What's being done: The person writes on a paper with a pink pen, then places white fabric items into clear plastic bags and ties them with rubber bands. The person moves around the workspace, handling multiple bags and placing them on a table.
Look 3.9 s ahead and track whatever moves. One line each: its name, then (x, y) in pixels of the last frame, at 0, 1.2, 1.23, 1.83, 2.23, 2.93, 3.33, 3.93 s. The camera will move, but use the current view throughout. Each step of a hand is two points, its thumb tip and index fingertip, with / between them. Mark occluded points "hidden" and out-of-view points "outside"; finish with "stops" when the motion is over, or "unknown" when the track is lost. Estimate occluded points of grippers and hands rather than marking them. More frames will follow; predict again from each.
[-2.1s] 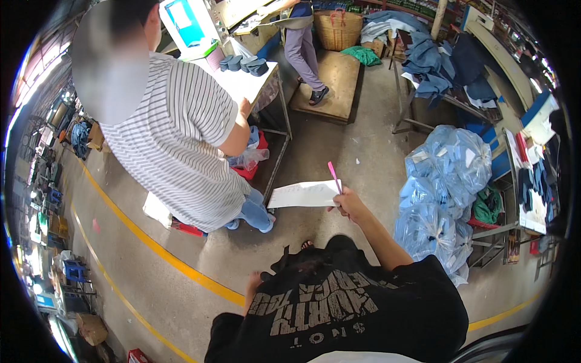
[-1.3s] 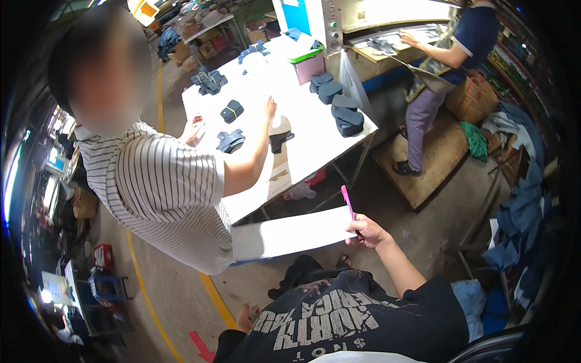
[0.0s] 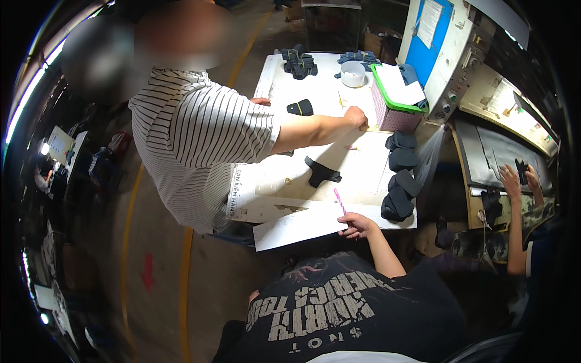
pink pen: (343, 209) (283, 240) (272, 244) (154, 306) (112, 310) (93, 342) (83, 339) (85, 353)
long white paper strip: (300, 226) (276, 267) (269, 270) (168, 341) (126, 336) (105, 361) (93, 354) outside
stack of small white tags: hidden (278, 307) (275, 307) outside (153, 360) outside (103, 360) outside
left hand: (258, 291)/(261, 287) (265, 289)/(267, 285) (261, 294)/(261, 290) outside outside/(146, 359) outside outside/(102, 360) outside
right hand: (339, 219)/(340, 223) (295, 250)/(292, 251) (283, 255)/(281, 257) (162, 315)/(164, 316) (118, 318)/(120, 318) (96, 346)/(97, 346) (85, 343)/(86, 343) (87, 356)/(88, 356)

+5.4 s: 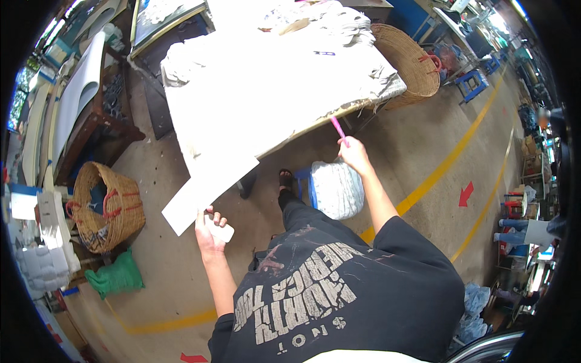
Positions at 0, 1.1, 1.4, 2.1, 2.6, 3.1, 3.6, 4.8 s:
pink pen: (340, 132) (313, 99) (339, 99) (335, 113) (337, 112) (339, 113) (345, 107) (333, 115)
long white paper strip: (209, 187) (221, 136) stops
stack of small white tags: (221, 231) (259, 111) hidden hidden hidden hidden hidden hidden
small white printed tag: hidden (348, 82) (348, 82) (348, 82) (348, 82) (348, 82) (348, 82) (305, 106)
left hand: (198, 207)/(207, 208) (261, 123)/(263, 103) (290, 124)/(304, 109) stops
right hand: (341, 142)/(339, 143) (314, 104)/(319, 96) (331, 91)/(322, 103) (319, 99)/(320, 107) (321, 97)/(321, 105) (322, 98)/(322, 105) (331, 89)/(332, 97) (315, 101)/(315, 110)

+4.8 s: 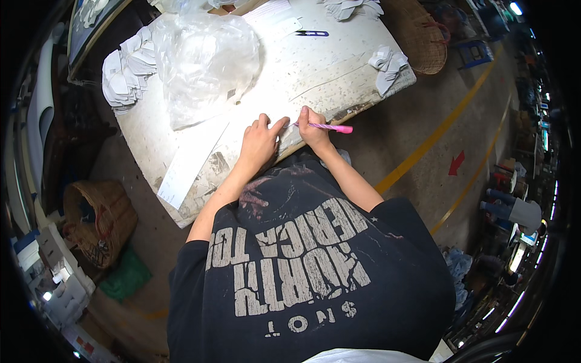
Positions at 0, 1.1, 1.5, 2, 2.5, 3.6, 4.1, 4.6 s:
pink pen: (323, 126) (322, 131) (323, 128) (326, 121) (310, 129) (322, 90) (327, 78) (292, 47)
stack of small white tags: hidden hidden hidden (274, 137) (269, 137) hidden hidden (242, 133)
small white printed tag: (288, 121) (287, 121) (288, 121) (284, 119) (284, 119) (283, 96) (259, 118) (259, 118)
left hand: (274, 137)/(287, 119) (274, 137)/(287, 119) (274, 137)/(287, 119) (272, 139)/(275, 120) (268, 137)/(273, 119) (271, 117)/(283, 99) (267, 122)/(280, 106) (238, 140)/(242, 120)
right hand: (300, 108)/(301, 117) (302, 108)/(302, 117) (305, 106)/(303, 115) (303, 99)/(299, 111) (288, 110)/(289, 120) (301, 72)/(297, 86) (302, 64)/(297, 79) (291, 31)/(285, 26)

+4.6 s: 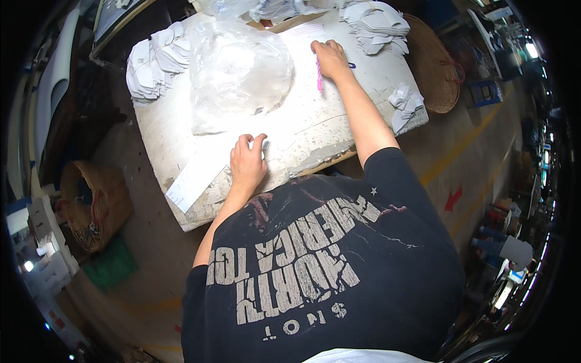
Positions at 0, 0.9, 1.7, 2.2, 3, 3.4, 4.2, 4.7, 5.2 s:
pink pen: (320, 73) (351, 143) (344, 147) (344, 148) (340, 123) (290, 135) (325, 131) (298, 133) (312, 121)
stack of small white tags: (261, 149) hidden hidden hidden (260, 138) (250, 147) (255, 189) (257, 184) (253, 168)
small white printed tag: (311, 51) (310, 141) (310, 140) (310, 140) (308, 135) stops
left hand: (256, 155)/(263, 136) (292, 149)/(308, 138) (296, 150)/(309, 140) (297, 151)/(309, 140) (258, 118)/(261, 104) (258, 141)/(257, 140) (246, 155)/(254, 171) (256, 155)/(265, 167) (240, 104)/(235, 79)
right hand: (321, 56)/(316, 50) (331, 125)/(326, 136) (323, 129)/(322, 136) (325, 128)/(323, 136) (334, 125)/(337, 129) (303, 143)/(302, 144) (339, 117)/(317, 150) (301, 121)/(288, 147) (306, 84)/(303, 75)

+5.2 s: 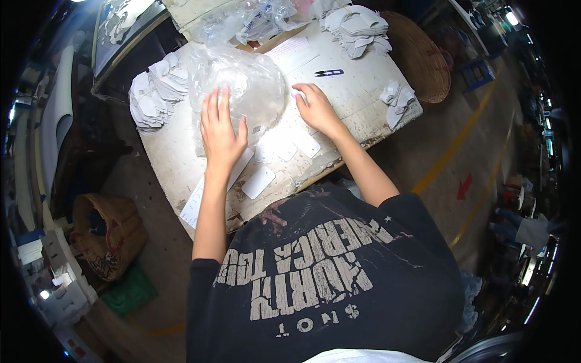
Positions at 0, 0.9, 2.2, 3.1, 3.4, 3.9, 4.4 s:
pink pen: (305, 128) (319, 111) stops
clear plastic bag: (240, 95) (240, 88) (322, 57) (257, 105) (305, 109) (308, 106) (258, 135)
bundle of white fabric pieces: (399, 105) (399, 105) (399, 105) (402, 104) (404, 111) (376, 122) (291, 117)
left hand: (239, 123)/(232, 100) (213, 143)/(216, 135) (196, 131)/(179, 96) (218, 144)/(211, 125) (298, 121)/(298, 107) (324, 107)/(311, 109) (251, 131)/(247, 128)
right hand: (298, 96)/(294, 88) (267, 60)/(264, 53) (355, 54)/(343, 62) (392, 101)/(403, 109) (404, 104)/(401, 100) (383, 128)/(376, 114) (333, 154)/(295, 115)

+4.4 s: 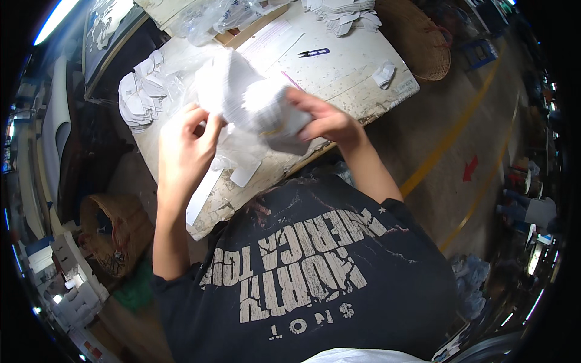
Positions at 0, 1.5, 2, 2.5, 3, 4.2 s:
small white printed tag: hidden (257, 143) (256, 145) (191, 185) hidden hidden
clear plastic bag: (231, 123) (191, 205) (166, 212) (196, 203) (197, 211) (203, 201)
bundle of white fabric pieces: (259, 102) (191, 203) (181, 195) (192, 210) (186, 222) (191, 215)
left hand: (219, 120)/(218, 117) (174, 240)/(147, 201) (150, 247)/(118, 211) (194, 230)/(174, 186) (188, 239)/(166, 204) (189, 225)/(164, 199)
right hand: (308, 137)/(268, 99) (259, 142)/(269, 140) (261, 147)/(267, 143) (215, 176)/(214, 166) (195, 195)/(193, 186) (214, 201)/(214, 196)

